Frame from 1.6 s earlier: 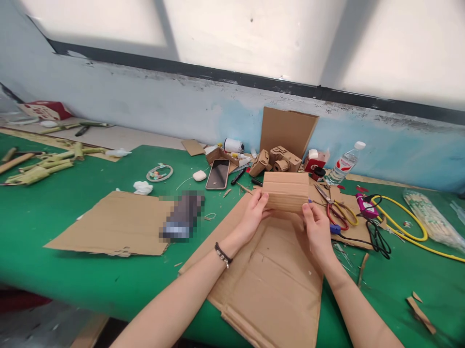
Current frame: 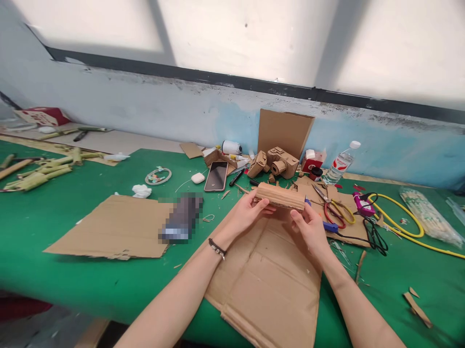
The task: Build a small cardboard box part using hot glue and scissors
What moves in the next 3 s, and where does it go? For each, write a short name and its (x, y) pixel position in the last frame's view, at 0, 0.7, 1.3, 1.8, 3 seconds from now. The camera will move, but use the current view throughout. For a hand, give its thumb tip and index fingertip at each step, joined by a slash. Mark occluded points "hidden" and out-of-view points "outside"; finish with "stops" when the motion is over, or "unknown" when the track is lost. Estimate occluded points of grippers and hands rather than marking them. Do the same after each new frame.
left hand: (271, 199)/(271, 193) (277, 203)/(276, 197) (283, 205)/(276, 199) stops

